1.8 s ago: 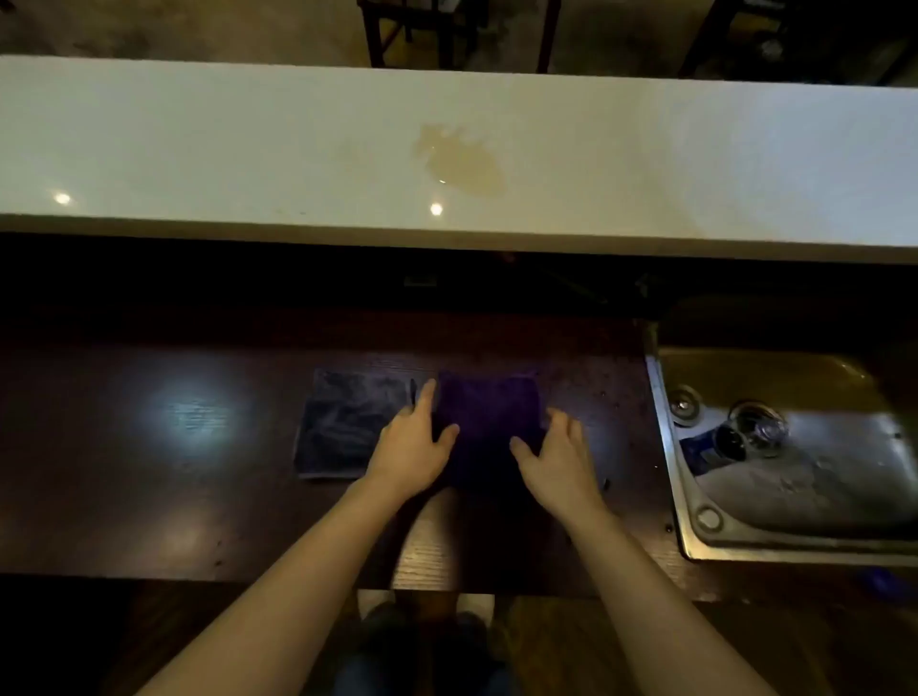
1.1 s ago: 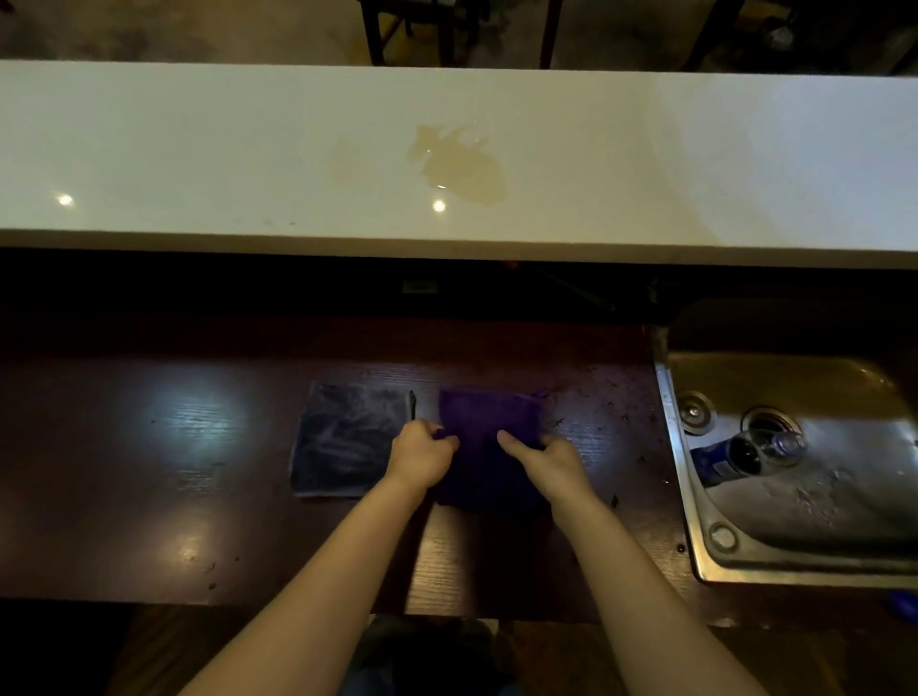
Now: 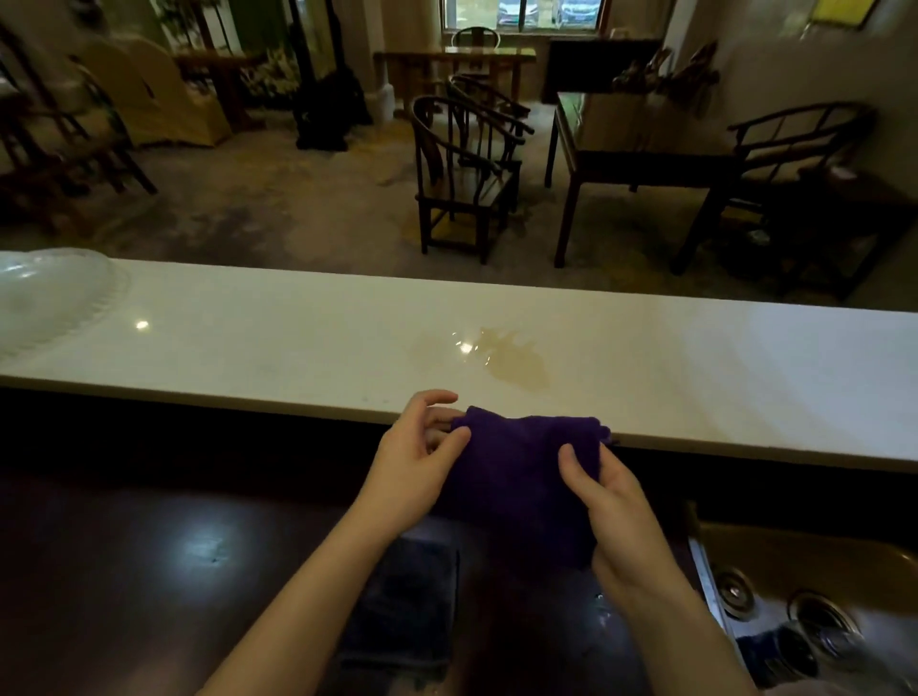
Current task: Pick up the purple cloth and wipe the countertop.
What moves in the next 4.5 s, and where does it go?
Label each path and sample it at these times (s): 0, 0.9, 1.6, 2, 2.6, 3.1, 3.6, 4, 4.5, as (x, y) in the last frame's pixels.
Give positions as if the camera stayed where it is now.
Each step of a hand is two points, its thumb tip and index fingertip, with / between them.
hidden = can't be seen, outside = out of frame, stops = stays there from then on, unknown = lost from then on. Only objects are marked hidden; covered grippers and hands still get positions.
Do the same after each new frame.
purple cloth: (524, 481) (574, 367) (396, 358) (411, 358) (563, 330) (438, 319) (386, 341) (516, 328) (526, 343)
left hand: (464, 431)/(460, 401) (347, 401)/(331, 376) stops
right hand: (561, 445)/(540, 429) (543, 384)/(546, 378) (364, 386)/(362, 372) (418, 399)/(400, 370) (544, 340)/(548, 330) (415, 340)/(413, 330) (394, 380)/(375, 349) (510, 350)/(504, 330) (502, 375)/(503, 344)

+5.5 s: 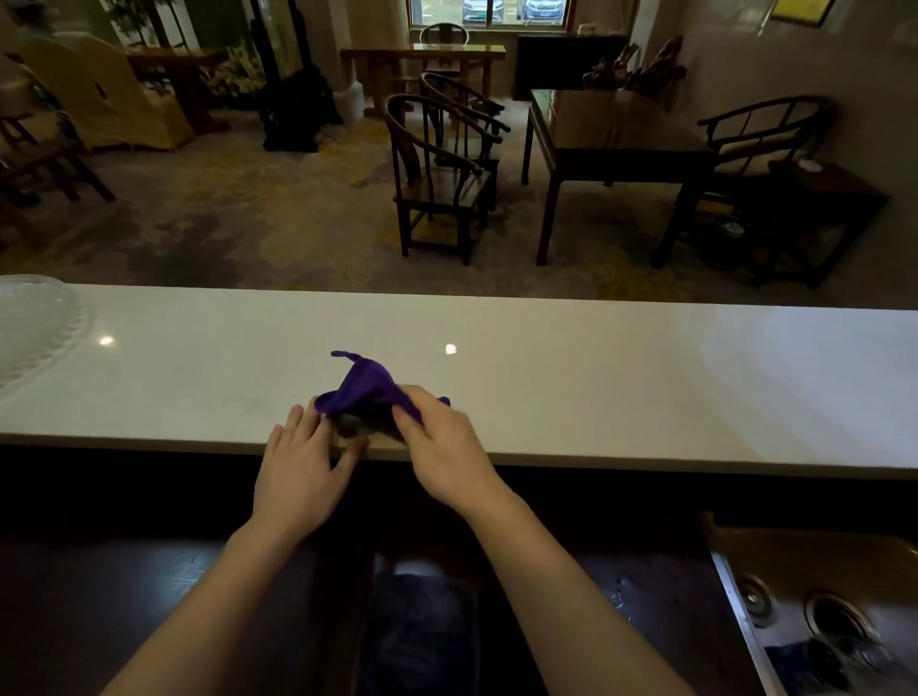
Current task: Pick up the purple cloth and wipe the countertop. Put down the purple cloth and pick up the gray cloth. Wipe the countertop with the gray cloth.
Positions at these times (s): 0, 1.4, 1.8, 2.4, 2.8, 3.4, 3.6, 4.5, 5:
purple cloth: (373, 399) (591, 644) (583, 627) stops
gray cloth: (419, 636) (419, 636) (419, 636) (420, 644) (418, 647) (426, 562) (449, 518) (650, 419) (494, 416)
left hand: (358, 441)/(340, 422) (552, 625)/(539, 560) (491, 625)/(474, 571) (393, 632)/(363, 615) (386, 624)/(384, 626) (381, 522)/(376, 509) (391, 475)/(385, 452) (358, 462)/(348, 441) (358, 466)/(350, 439)
right hand: (398, 408)/(379, 393) (607, 631)/(624, 597) (592, 625)/(618, 583) (440, 629)/(474, 599) (428, 622)/(431, 618) (436, 526)/(421, 514) (475, 479)/(451, 465) (612, 432)/(626, 391) (444, 441)/(455, 385)

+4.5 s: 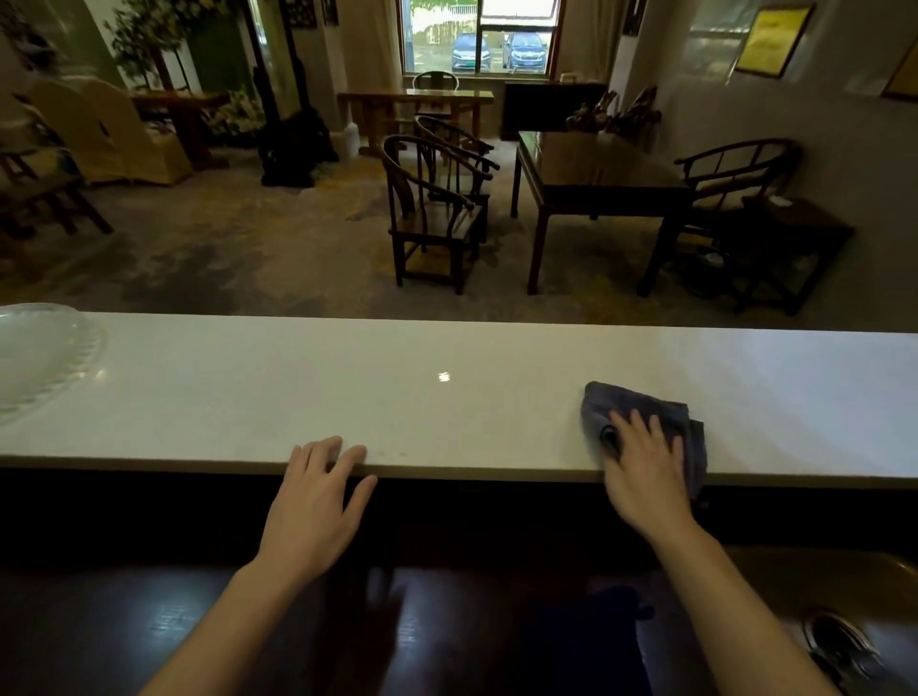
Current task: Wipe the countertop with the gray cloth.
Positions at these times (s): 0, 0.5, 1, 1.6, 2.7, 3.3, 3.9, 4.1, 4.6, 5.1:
gray cloth: (644, 435) (497, 433) (404, 429) (504, 400) (480, 362) (397, 404) (529, 415) (594, 409) (547, 398) (412, 418)
left hand: (369, 479)/(358, 460) (369, 483)/(359, 458) (351, 489)/(354, 442) (351, 495)/(357, 458) (358, 503)/(354, 458) stops
right hand: (610, 448)/(620, 408) (450, 458)/(459, 404) (379, 463)/(354, 415) (508, 421)/(482, 378) (440, 371)/(439, 347) (369, 439)/(348, 404) (542, 462)/(508, 411) (593, 456)/(574, 406) (502, 402)/(511, 371) (379, 446)/(363, 409)

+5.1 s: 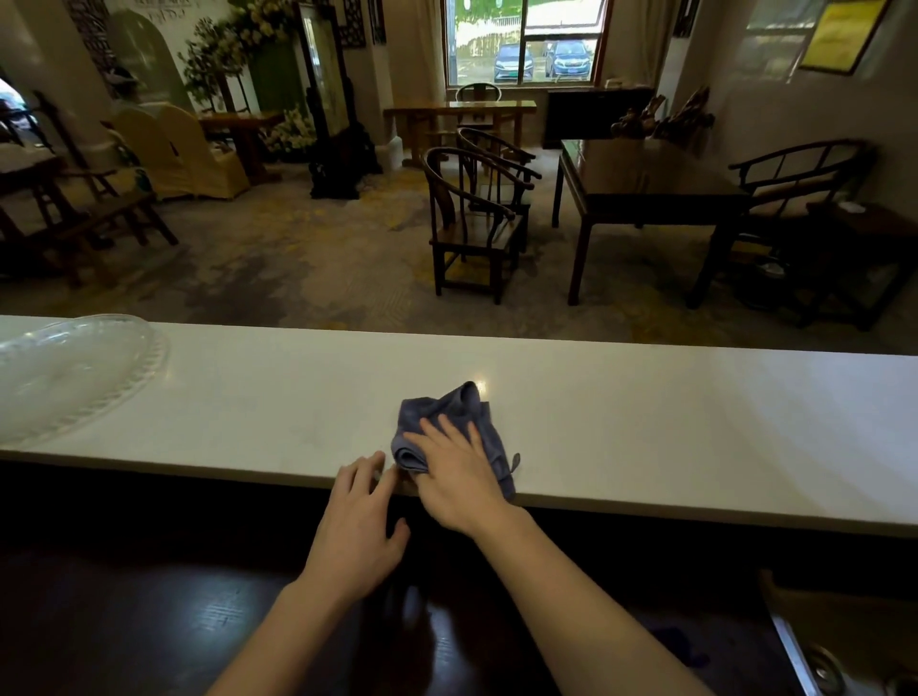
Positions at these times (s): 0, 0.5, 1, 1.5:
gray cloth: (452, 438) (439, 452) (451, 541) (447, 643)
left hand: (402, 524)/(397, 464) (399, 436)/(392, 419) (415, 508)/(425, 507) (419, 617)/(416, 627)
right hand: (419, 465)/(404, 426) (451, 406)/(427, 410) (478, 493)/(463, 493) (477, 629)/(477, 620)

